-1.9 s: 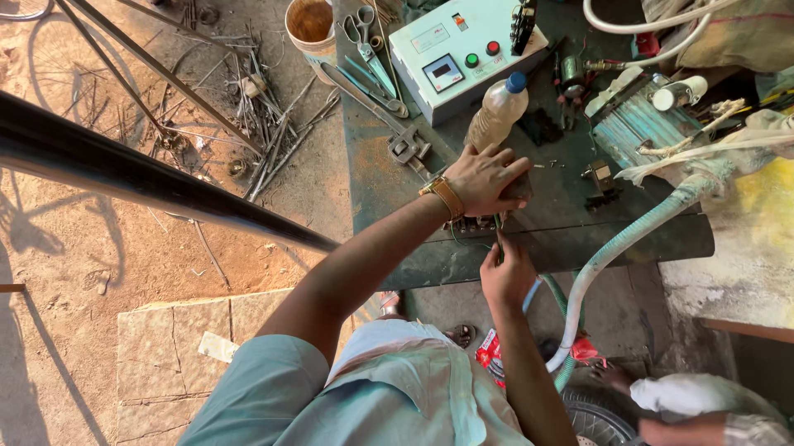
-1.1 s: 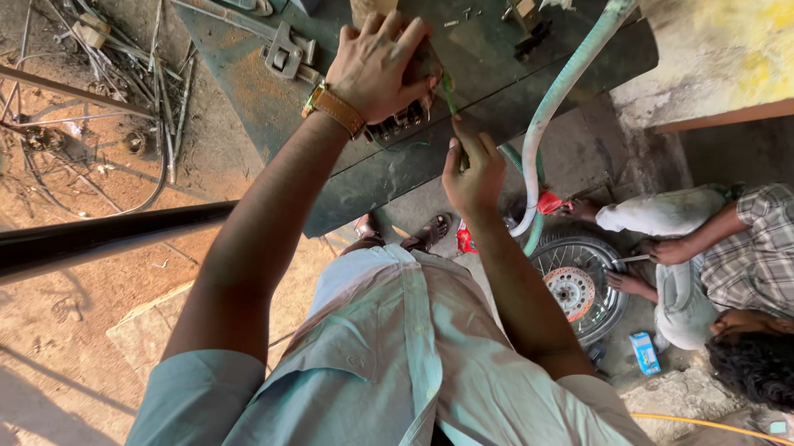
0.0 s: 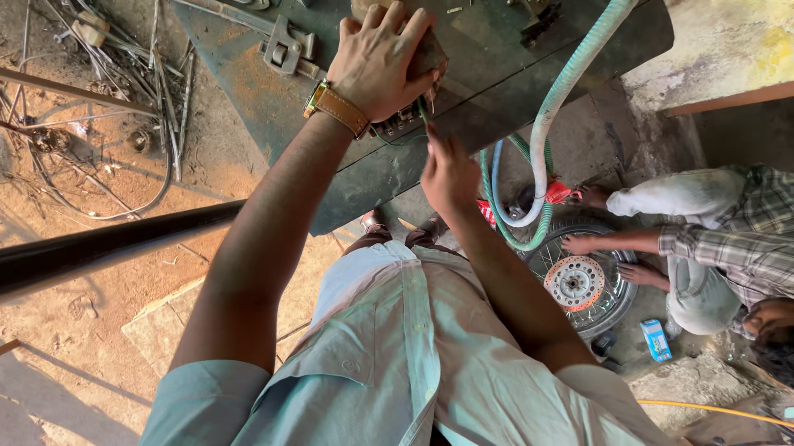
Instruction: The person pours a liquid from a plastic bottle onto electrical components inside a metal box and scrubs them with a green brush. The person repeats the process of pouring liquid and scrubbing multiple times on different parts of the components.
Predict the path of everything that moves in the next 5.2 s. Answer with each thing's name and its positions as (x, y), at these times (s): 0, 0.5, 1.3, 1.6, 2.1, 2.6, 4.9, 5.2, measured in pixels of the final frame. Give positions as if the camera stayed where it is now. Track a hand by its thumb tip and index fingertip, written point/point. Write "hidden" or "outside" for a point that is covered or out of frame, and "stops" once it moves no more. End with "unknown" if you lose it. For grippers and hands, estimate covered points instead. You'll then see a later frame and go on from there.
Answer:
green toothbrush: (426, 119) (426, 126) (425, 120) (424, 119) (428, 132) (417, 126) (425, 139) (423, 136)
left hand: (436, 77)/(427, 17) (428, 75)/(424, 13) (427, 68)/(424, 3) (429, 70)/(428, 5) stops

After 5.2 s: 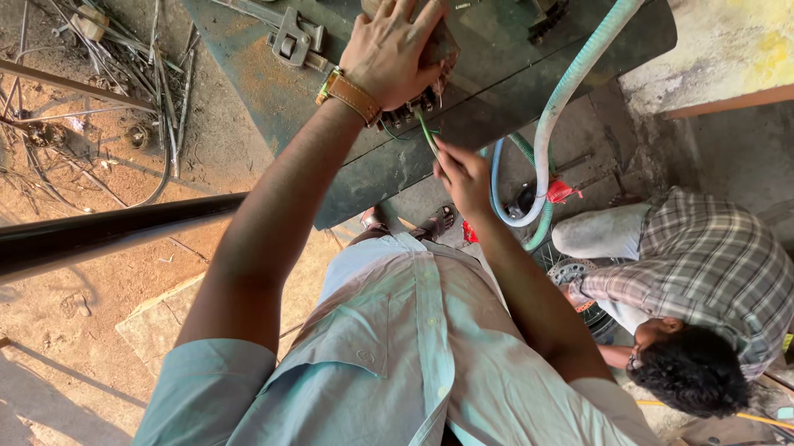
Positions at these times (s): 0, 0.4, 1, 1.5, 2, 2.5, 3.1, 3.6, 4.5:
green toothbrush: (428, 135) (429, 132) (413, 124) (416, 126) (419, 129) (419, 131) (431, 140) (428, 133) (418, 124)
left hand: (444, 65)/(441, 2) (456, 66)/(439, 5) (457, 61)/outside (459, 60)/outside (459, 62)/(438, 4) (462, 64)/(440, 9) (462, 65)/(446, 11) (459, 65)/(442, 8) (460, 57)/outside
right hand: (433, 138)/(423, 122) (429, 142)/(425, 121) (420, 146)/(414, 124) (425, 147)/(423, 131) (422, 158)/(425, 128) (432, 155)/(422, 132) (442, 157)/(431, 137) (434, 149)/(426, 125) (424, 141)/(418, 119)

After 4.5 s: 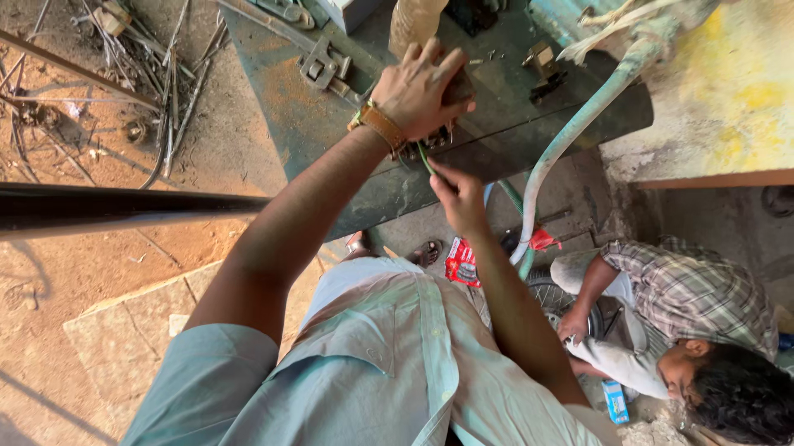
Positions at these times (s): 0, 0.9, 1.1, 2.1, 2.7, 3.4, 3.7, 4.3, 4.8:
green toothbrush: (426, 161) (427, 177) (427, 178) (431, 183) (419, 166) (417, 160) (425, 174) (417, 155) (419, 168)
right hand: (430, 177)/(427, 156) (430, 198)/(429, 178) (424, 193)/(425, 174) (428, 197)/(429, 179) (420, 188)/(420, 168) (419, 189)/(420, 162) (432, 192)/(427, 168) (428, 171)/(422, 153) (428, 184)/(422, 166)

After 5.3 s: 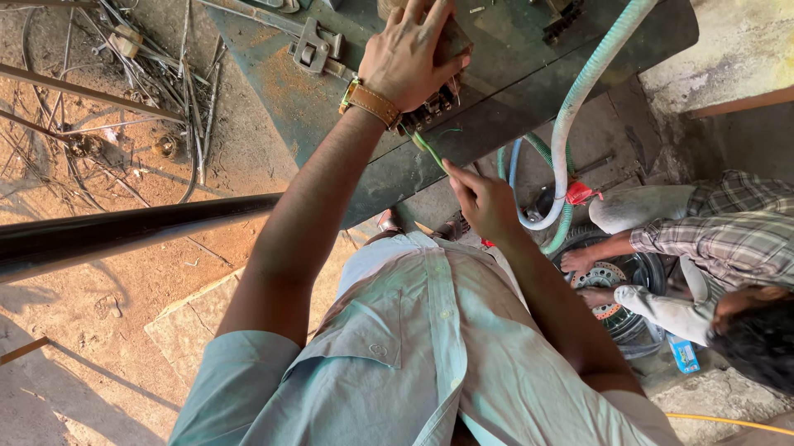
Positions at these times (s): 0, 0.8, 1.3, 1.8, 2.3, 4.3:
green toothbrush: (432, 154) (427, 136) (431, 152) (430, 149) (423, 146) (433, 139)
left hand: (466, 59)/outside (478, 58)/outside (482, 60)/outside (484, 62)/(467, 4) (481, 60)/(462, 3) (467, 56)/(448, 18)
right hand: (448, 178)/(442, 157) (435, 166)/(430, 135) (437, 173)/(433, 143) (433, 165)/(427, 136) (423, 158)/(425, 146) (436, 151)/(437, 137)

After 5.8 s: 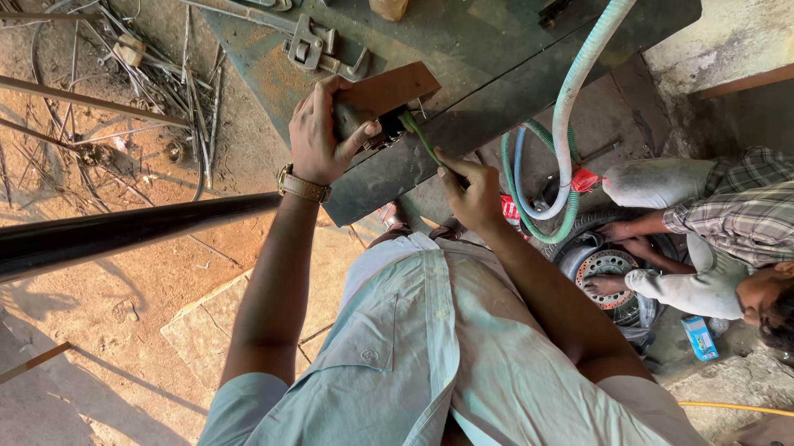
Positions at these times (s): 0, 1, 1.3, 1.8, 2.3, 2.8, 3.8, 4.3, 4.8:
green toothbrush: (426, 144) (412, 144) (414, 154) (424, 148) (396, 125) (460, 133) (419, 135) (420, 122) (427, 139)
rusty metal box with electrical components: (385, 105) (373, 103) (379, 99) (371, 94) (372, 82) (363, 95) (387, 99) (397, 109) (385, 116)
left hand: (379, 125)/(344, 81) (384, 110)/(345, 75) (387, 99)/(349, 67) (391, 83)/(352, 52) (398, 67)/(357, 35) (344, 77)/(309, 55) (292, 98)/(325, 91) (307, 104)/(338, 115) (300, 123)/(333, 126)
right hand: (439, 163)/(435, 141) (426, 159)/(417, 147) (424, 160)/(413, 151) (437, 171)/(432, 151) (412, 149)/(405, 127) (470, 165)/(466, 145) (436, 167)/(436, 151) (442, 159)/(441, 140) (451, 169)/(451, 153)

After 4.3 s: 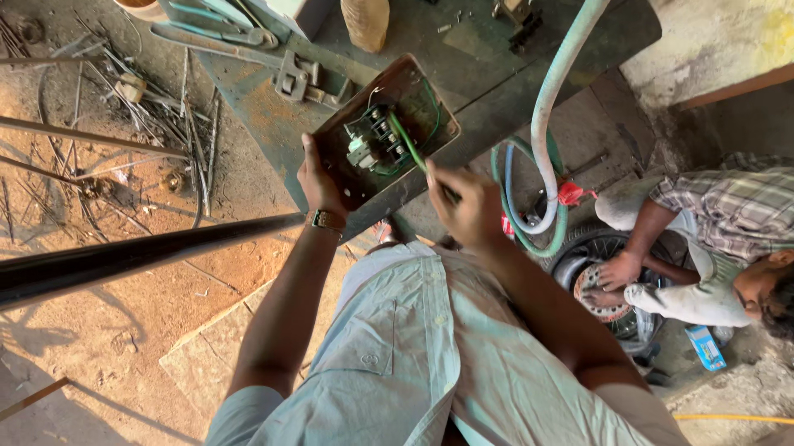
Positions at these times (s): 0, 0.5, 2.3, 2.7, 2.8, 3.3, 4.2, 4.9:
green toothbrush: (408, 144) (416, 159) (494, 229) (498, 227) (510, 217) (483, 138) (441, 154) (424, 168)
small black plastic part: hidden hidden hidden (383, 24) (393, 37) (458, 189) (405, 152) (397, 140)
left hand: (301, 132)/(332, 141) (296, 149)/(327, 151) unknown
right hand: (431, 178)/(429, 160) (441, 186)/(440, 171) (504, 261)/(502, 249) (503, 261)/(505, 241) (499, 254)/(505, 230) (466, 184)/(464, 187) (459, 181)/(464, 193) (459, 183)/(467, 190)

